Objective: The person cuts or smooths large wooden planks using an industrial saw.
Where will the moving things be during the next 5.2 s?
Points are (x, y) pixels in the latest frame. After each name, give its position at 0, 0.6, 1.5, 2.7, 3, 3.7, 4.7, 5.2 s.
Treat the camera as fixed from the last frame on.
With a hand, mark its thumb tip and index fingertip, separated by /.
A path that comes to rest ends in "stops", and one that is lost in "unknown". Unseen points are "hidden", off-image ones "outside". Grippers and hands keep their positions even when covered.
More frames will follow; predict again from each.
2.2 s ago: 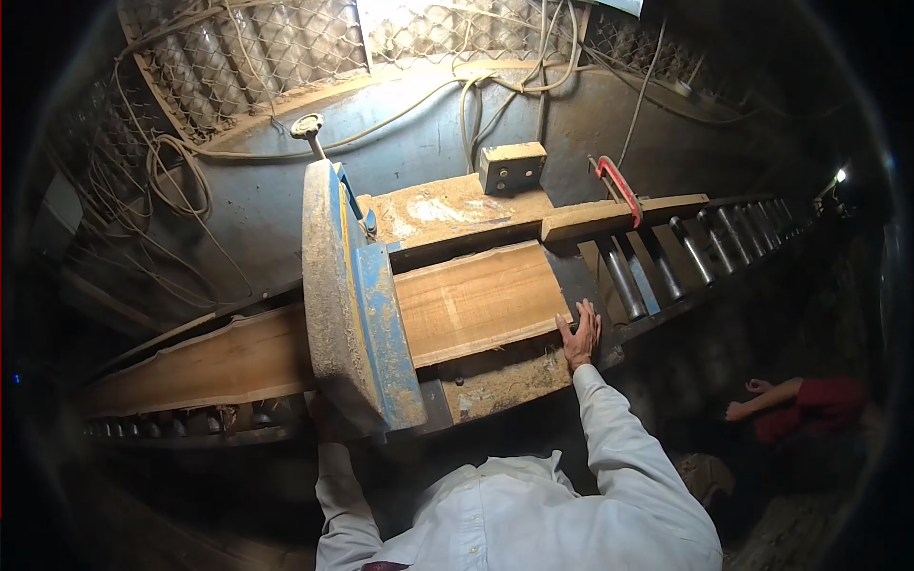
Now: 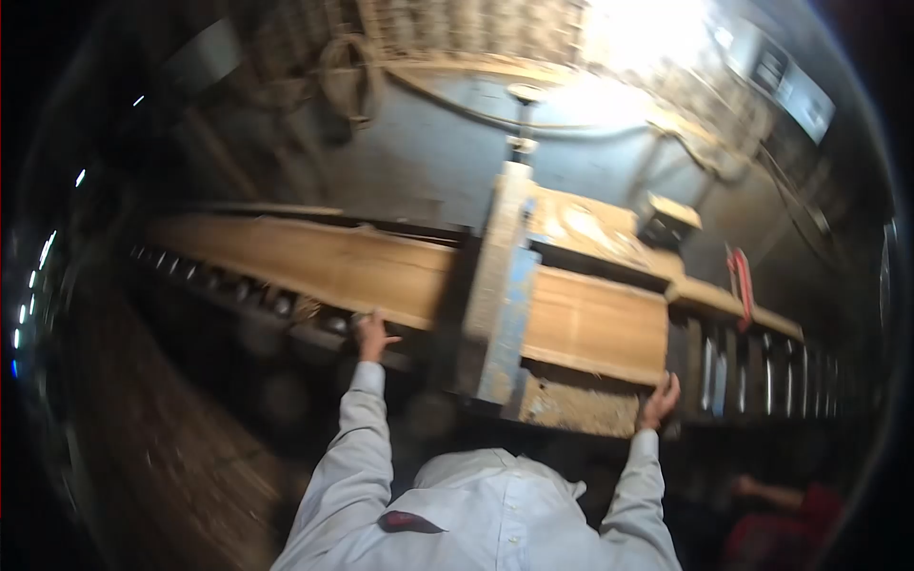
long wooden plank: (393, 278) (374, 272) (344, 268) (391, 275) (380, 272) (462, 293) (472, 289) (467, 279)
short cut wooden board: hidden (607, 331) (722, 386) (745, 399) (745, 399) hidden hidden hidden
left hand: (380, 309)/(384, 314) (378, 305)/(383, 314) (381, 308)/(383, 310) (388, 327)/(390, 334) (357, 297)/(360, 303) (422, 336)/(422, 328) (421, 333)/(417, 327) (418, 335)/(413, 333)
right hand: (665, 378)/(672, 375) (605, 362)/(596, 364) (739, 412)/(738, 411) (646, 390)/(669, 380) (645, 391)/(672, 380) (648, 378)/(673, 373) stops

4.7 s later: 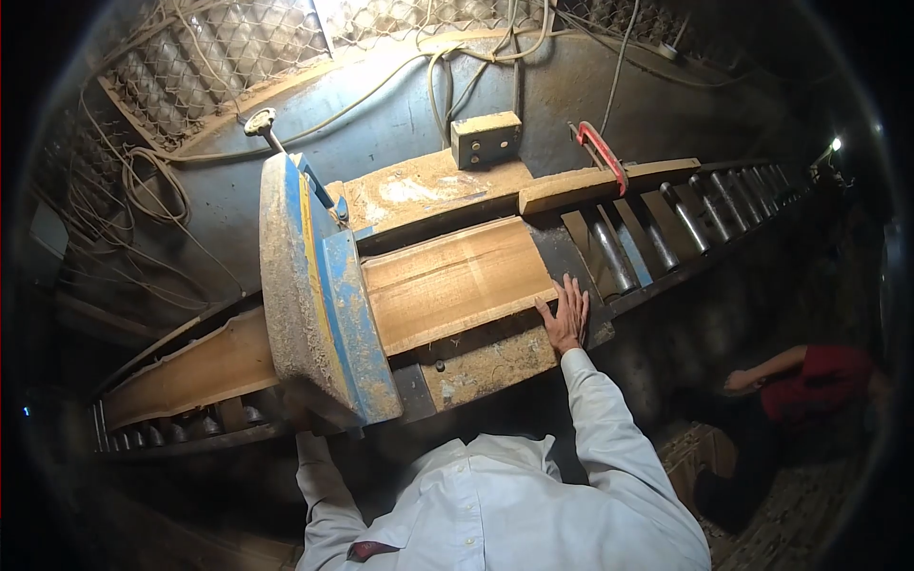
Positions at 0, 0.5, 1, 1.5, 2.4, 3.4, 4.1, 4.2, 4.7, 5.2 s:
long wooden plank: (254, 350) (254, 352) (254, 349) (244, 352) (222, 366) (211, 366) stops
short cut wooden board: hidden hidden hidden hidden hidden (420, 322) (420, 322) (420, 322) (450, 293) (458, 289)
thin wood strip: hidden hidden hidden (445, 240) (444, 237) (465, 240) (321, 469) (305, 498) hidden hidden
left hand: (308, 383)/(305, 379) (308, 386)/(306, 386) (256, 383)/(263, 381) (252, 381)/(259, 382) (297, 392)/(274, 385) (326, 450)/(320, 447) (301, 474)/(306, 472) (294, 495)/(301, 492) (292, 441)/(296, 439) (329, 414)/(318, 396)
right hand: (539, 302)/(558, 282) (542, 300)/(560, 281) (540, 300)/(555, 282) (538, 301)/(557, 281) (518, 264)/(529, 237) (537, 247)/(536, 243) (445, 416)/(440, 415) (478, 388)/(475, 386) (495, 315)/(490, 320) (493, 312)/(491, 310)

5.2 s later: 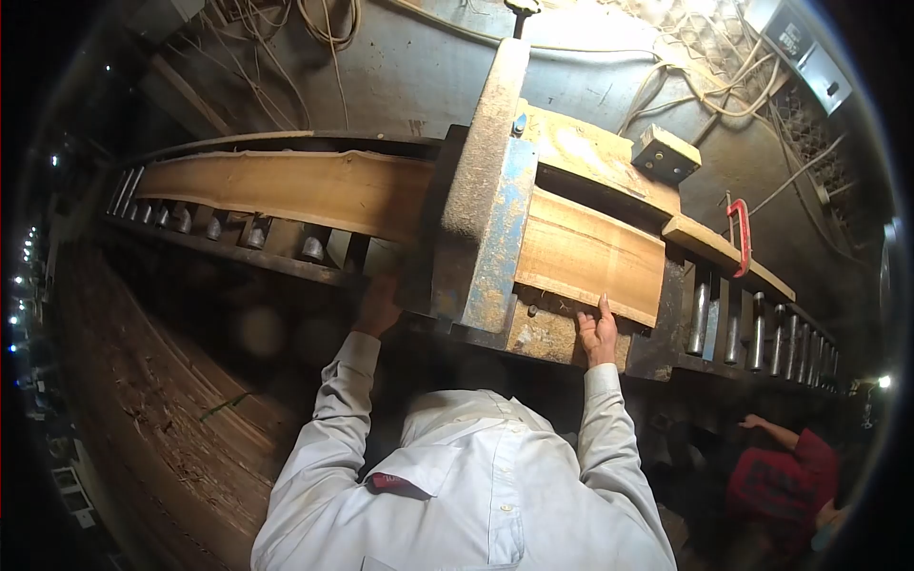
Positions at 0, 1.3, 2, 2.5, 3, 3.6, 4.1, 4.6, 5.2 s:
long wooden plank: (293, 186) (293, 186) (282, 186) (361, 195) (350, 190) (505, 221) (516, 218) (530, 224) (507, 208)
short cut wooden board: (591, 258) (703, 307) (720, 350) hidden hidden hidden hidden hidden hidden
left hand: (403, 294)/(405, 271) (322, 251)/(327, 253) (340, 214)/(345, 220) (344, 223)/(348, 235) (370, 235)/(368, 225) (385, 231)/(389, 230) (377, 233)/(384, 233) (378, 225)/(384, 227) (395, 221)/(394, 221)
right hand: (604, 297)/(599, 294) (637, 333)/(645, 323) (605, 349)/(619, 324) (633, 322)/(657, 312) (637, 307)/(659, 301) (643, 304)/(665, 302) (645, 296)/(667, 296) (653, 304)/(673, 307) unknown

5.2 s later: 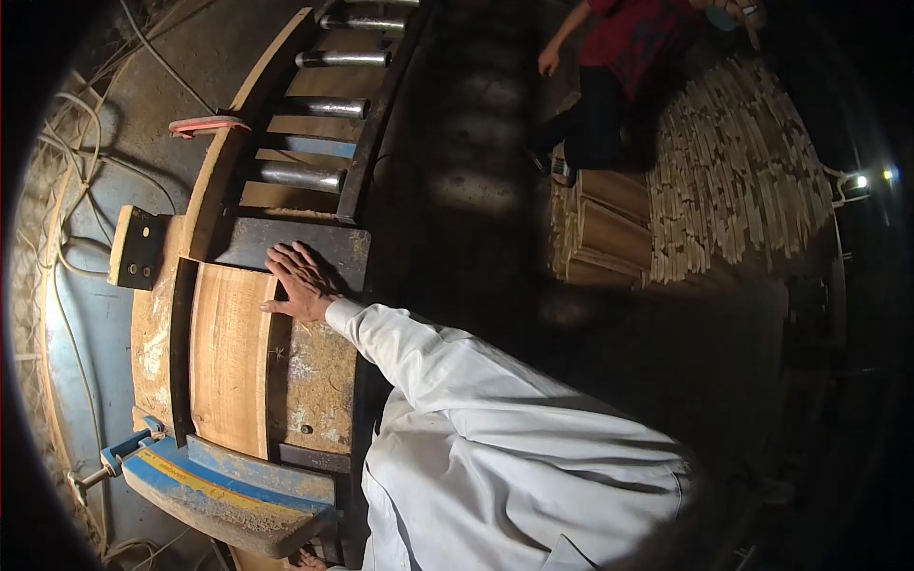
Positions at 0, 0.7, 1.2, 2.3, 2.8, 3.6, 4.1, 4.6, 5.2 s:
long wooden plank: (228, 414) (230, 417) outside outside outside outside outside outside outside
short cut wooden board: hidden hidden (224, 370) (282, 237) (270, 260) (270, 260) hidden hidden hidden
thin wood strip: hidden hidden hidden (210, 359) (224, 362) (357, 460) (421, 543) hidden hidden
left hand: (270, 545)/(271, 537) (263, 537)/(263, 532) (282, 568)/(286, 561) (282, 570)/(285, 562) (283, 570)/(286, 562) (378, 530)/(369, 529) outside (369, 562)/(374, 558) (287, 558)/(287, 555)

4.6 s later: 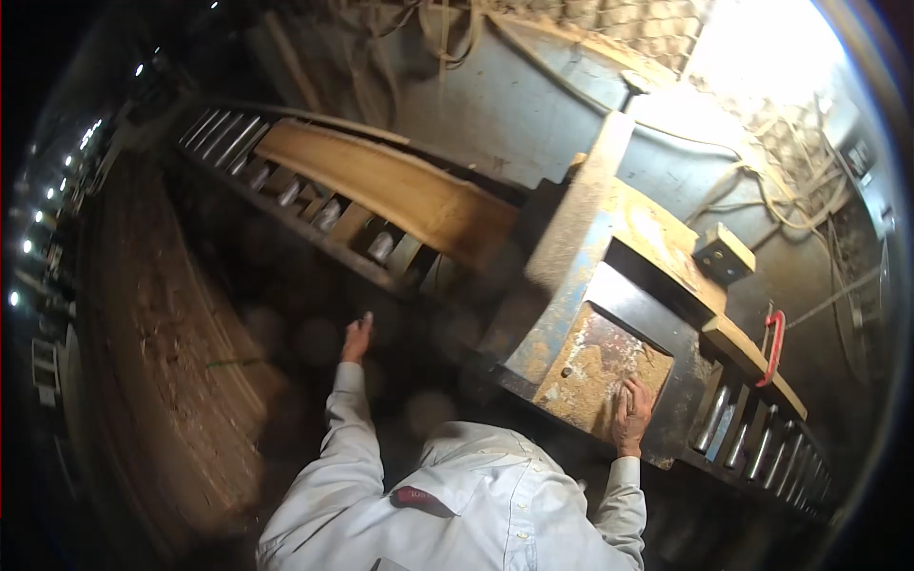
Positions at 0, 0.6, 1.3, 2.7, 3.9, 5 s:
long wooden plank: (393, 187) (415, 197) (536, 270) (552, 268) (512, 226) (503, 229)
left hand: (368, 318)/(365, 321) (434, 249)/(427, 243) (429, 256)/(433, 261) (419, 221)/(415, 227) stops
right hand: (626, 393)/(629, 383) (673, 414)/(691, 418) (676, 413)/(693, 417) (672, 394)/(696, 401) (676, 376)/(696, 383) (677, 374)/(695, 382)

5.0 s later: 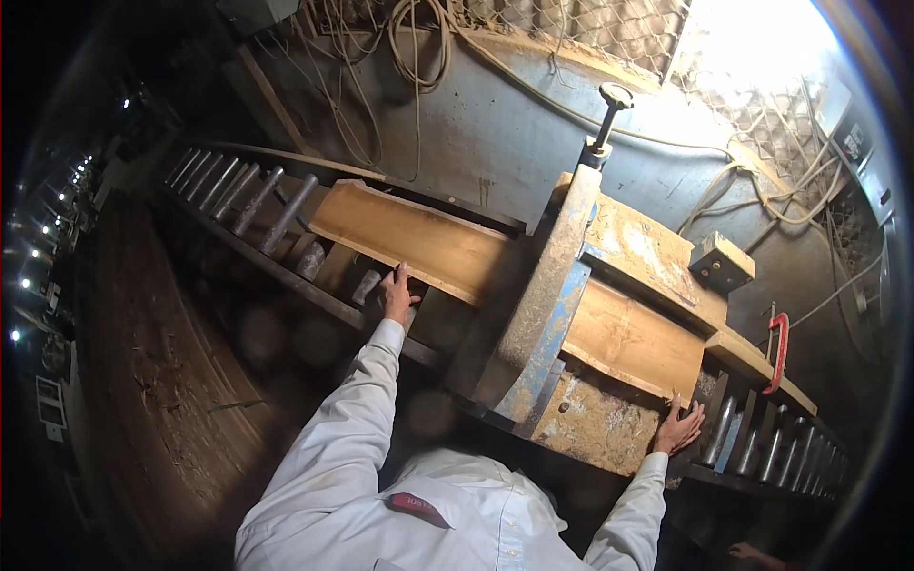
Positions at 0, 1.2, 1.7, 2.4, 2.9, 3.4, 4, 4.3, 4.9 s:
long wooden plank: (486, 274) (420, 238) (399, 230) (394, 251) (400, 274) (564, 346) (605, 368) (616, 366) (632, 354)
short cut wooden board: hidden (636, 388) (738, 454) (745, 458) (745, 458) hidden hidden hidden hidden
left hand: (401, 264)/(401, 267) (403, 261)/(399, 266) (399, 262)/(406, 267) (394, 276)/(399, 278) (411, 312)/(410, 311) (411, 291)/(408, 301) (431, 301)/(427, 298) (445, 313)/(440, 307) (452, 305)/(447, 294)
right hand: (678, 398)/(698, 402) (629, 418)/(622, 414) (728, 470)/(734, 465) (658, 439)/(680, 427) (660, 432)/(681, 424) (665, 433)/(681, 428) (661, 439)/(680, 431) (671, 428)/(689, 424) (692, 406)/(707, 406)

